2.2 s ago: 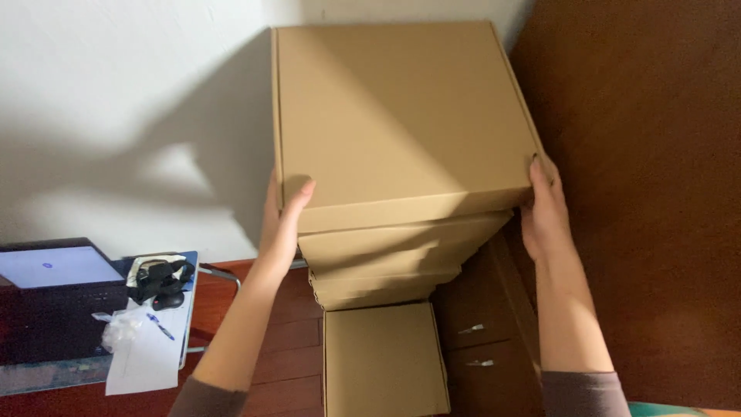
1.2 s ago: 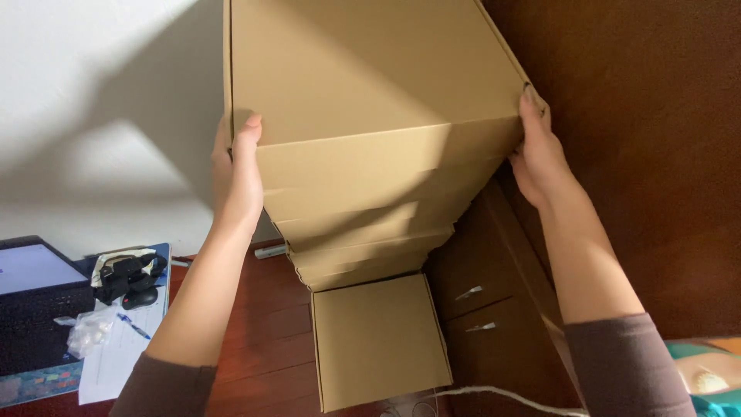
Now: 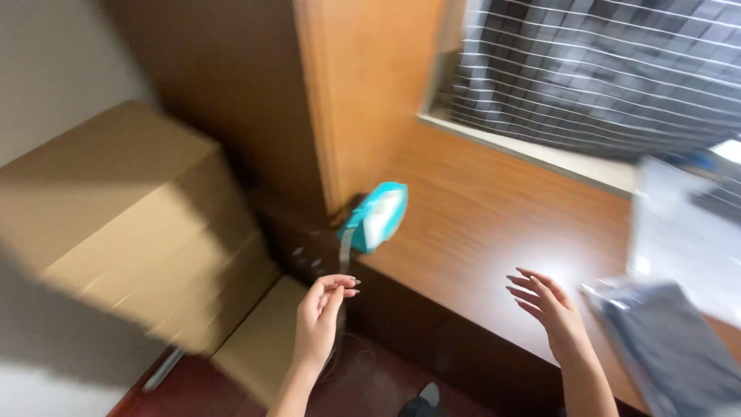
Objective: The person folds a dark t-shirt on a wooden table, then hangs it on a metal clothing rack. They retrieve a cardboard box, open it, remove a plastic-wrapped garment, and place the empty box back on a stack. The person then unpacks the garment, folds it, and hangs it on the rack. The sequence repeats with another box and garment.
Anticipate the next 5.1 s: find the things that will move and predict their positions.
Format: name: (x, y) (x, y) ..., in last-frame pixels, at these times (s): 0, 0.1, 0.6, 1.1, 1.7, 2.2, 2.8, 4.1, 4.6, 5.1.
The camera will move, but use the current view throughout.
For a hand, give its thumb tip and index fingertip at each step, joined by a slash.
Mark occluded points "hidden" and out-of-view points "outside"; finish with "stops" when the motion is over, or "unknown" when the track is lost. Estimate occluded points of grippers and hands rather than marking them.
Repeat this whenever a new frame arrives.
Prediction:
clear plastic zip bag: (669, 347) (669, 347) (656, 356) (673, 341) (563, 265) (518, 220) (546, 259) (516, 233) (527, 214) (519, 215)
black printed t-shirt: (671, 350) (671, 350) (659, 349) (678, 335) (567, 259) (519, 215) (551, 251) (489, 209) (498, 196) (498, 196)
left hand: (340, 287)/(351, 284) (395, 266)/(407, 267) (595, 285)/(592, 275) (621, 302)/(596, 279) (517, 236)/(504, 226) (461, 202)/(459, 206) (528, 209)/(531, 211) (471, 179)/(467, 167) (571, 230)/(567, 232) (553, 208)/(547, 212)
right hand: (534, 279)/(519, 271) (581, 290)/(567, 283) (667, 365)/(717, 400) (693, 385)/(704, 412) (601, 304)/(588, 315) (567, 247)/(570, 270) (592, 277)/(612, 288) (578, 286)/(589, 299) (577, 243)/(580, 253) (592, 258)/(600, 275)

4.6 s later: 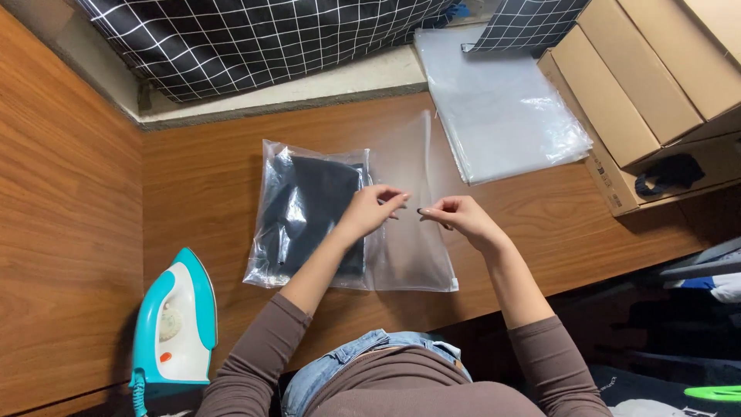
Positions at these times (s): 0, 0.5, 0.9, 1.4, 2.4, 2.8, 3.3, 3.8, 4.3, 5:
clear plastic zip bag: (359, 218) (352, 218) (355, 217) (372, 224) (380, 225) (379, 206) (355, 214) (348, 212) (347, 212) (356, 214)
black printed t-shirt: (315, 218) (315, 218) (315, 218) (328, 224) (365, 218) (500, 192) (523, 213) stops
left hand: (408, 198)/(405, 195) (378, 184)/(375, 189) (388, 188)/(383, 191) (289, 195)/(283, 193) (275, 206)/(279, 215) (268, 196)/(269, 203) (336, 207)/(322, 186) (312, 233)/(295, 210) (396, 185)/(399, 162) (271, 180)/(244, 167)
right hand: (422, 214)/(429, 221) (439, 206)/(454, 218) (424, 212)/(429, 203) (390, 216)/(377, 215) (394, 203)/(397, 196) (531, 187)/(536, 180) (514, 198)/(537, 179) (392, 237)/(393, 212) (396, 178)/(394, 155) (400, 176)/(403, 156)

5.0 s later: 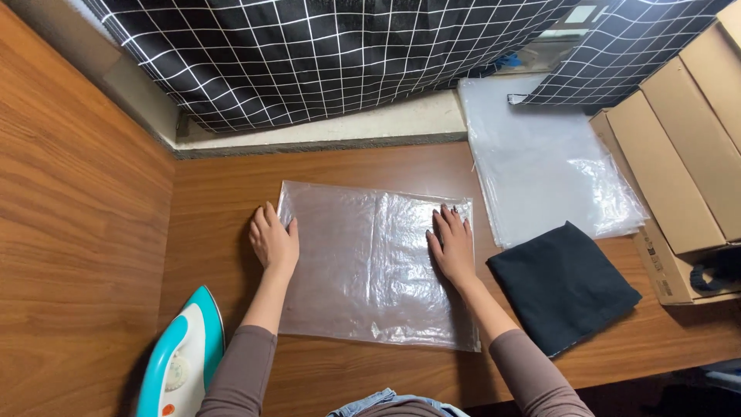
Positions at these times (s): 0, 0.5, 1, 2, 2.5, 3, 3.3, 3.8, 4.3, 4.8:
clear plastic zip bag: (376, 266) (364, 263) (371, 263) (518, 216) (537, 181) (540, 164) (539, 156) (547, 148) (547, 162) (547, 162)
black printed t-shirt: (564, 288) (564, 288) (564, 288) (564, 288) (564, 288) (564, 288) (564, 288) (564, 288) (547, 276) (486, 304)
left hand: (294, 221)/(268, 204) (280, 224)/(281, 223) (311, 302)/(305, 293) (455, 258)/(441, 243) (499, 175)/(493, 172) (506, 164)/(488, 149) (508, 161)/(491, 147) (526, 180)/(506, 152) (524, 239)/(490, 216) (447, 266)/(442, 258)
right hand: (427, 232)/(433, 211) (462, 275)/(459, 273) (415, 296)/(419, 294) (591, 231)/(596, 231) (604, 186)/(600, 188) (612, 146)/(608, 150) (610, 134)/(607, 137) (578, 167)/(587, 151) (605, 232)/(615, 234) (541, 292)/(550, 302)

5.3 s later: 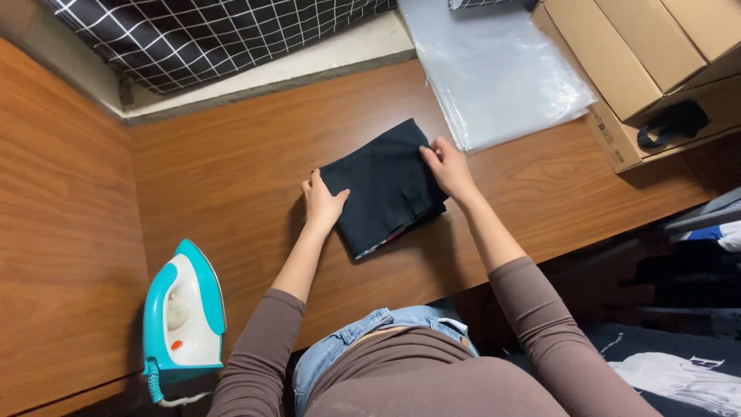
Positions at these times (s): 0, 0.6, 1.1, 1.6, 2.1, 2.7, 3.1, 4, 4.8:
black printed t-shirt: (384, 189) (348, 193) (343, 196) (338, 172) (340, 170) (345, 190) (347, 188) (335, 190) (342, 206)
left hand: (348, 193)/(316, 171) (236, 171)/(242, 178) (319, 185)/(308, 149) (302, 156)/(299, 140) (298, 157)/(293, 153) (314, 159)/(306, 135) (321, 221)/(321, 218) (285, 177)/(284, 179) (324, 185)/(315, 164)
right hand: (423, 149)/(427, 152) (404, 171)/(417, 150) (410, 173)/(422, 143) (409, 138)/(418, 129) (432, 146)/(434, 137) (418, 143)/(419, 125) (414, 209)/(415, 203) (411, 205)/(412, 196) (392, 189)/(388, 163)

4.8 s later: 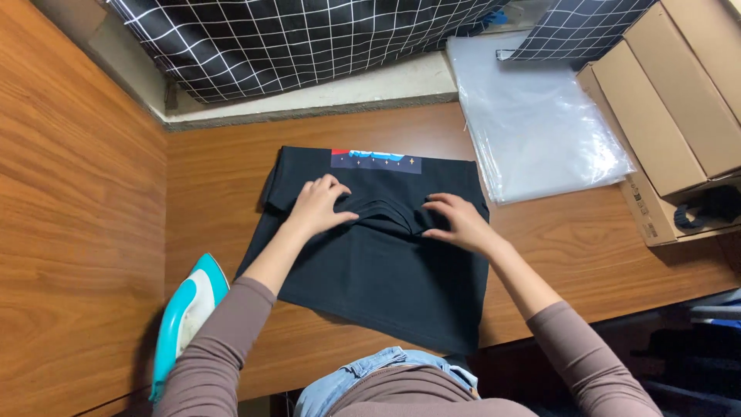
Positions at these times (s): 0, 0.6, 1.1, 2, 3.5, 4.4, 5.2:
black printed t-shirt: (370, 243) (372, 246) (374, 278) outside outside outside outside
left hand: (354, 217)/(347, 195) (338, 208)/(349, 204) (379, 230)/(395, 217) outside outside outside outside
right hand: (424, 234)/(423, 206) (418, 226)/(404, 207) (399, 226)/(401, 253) outside outside outside outside

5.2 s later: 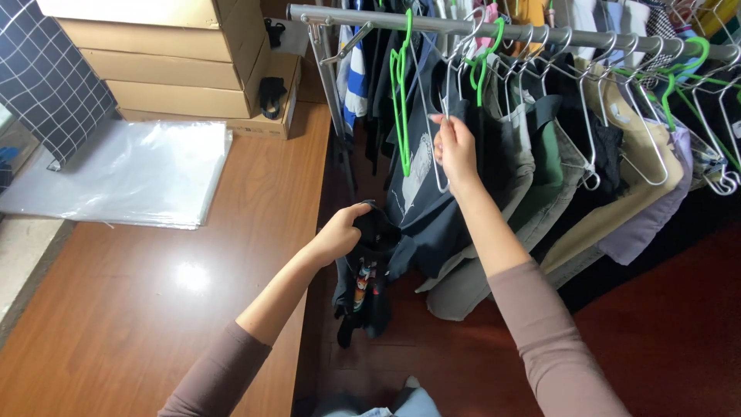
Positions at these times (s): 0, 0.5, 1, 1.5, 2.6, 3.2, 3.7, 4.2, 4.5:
black printed t-shirt: (365, 276) (375, 272) (389, 266) (387, 269) (390, 259) (425, 283) (403, 263) (400, 257) (400, 251)
silver metal hanger: (449, 104) (487, 155) (531, 193) (454, 189) (433, 214) (429, 230) (394, 192) (409, 196) (415, 196)
left hand: (354, 236)/(370, 202) (369, 231)/(391, 205) (383, 221)/(409, 198) (374, 200)/(416, 183) (323, 183)/(333, 157) (397, 221)/(425, 214) (374, 184)/(366, 197) (390, 192)/(379, 196) (393, 193)/(387, 200)
right hand: (445, 119)/(431, 119) (474, 230)/(469, 234) (571, 177)/(537, 201) (497, 171)/(469, 210) (455, 213)/(442, 197) (427, 214)/(414, 177) (509, 258)/(514, 250) (492, 262)/(499, 259) (460, 227)/(457, 241)

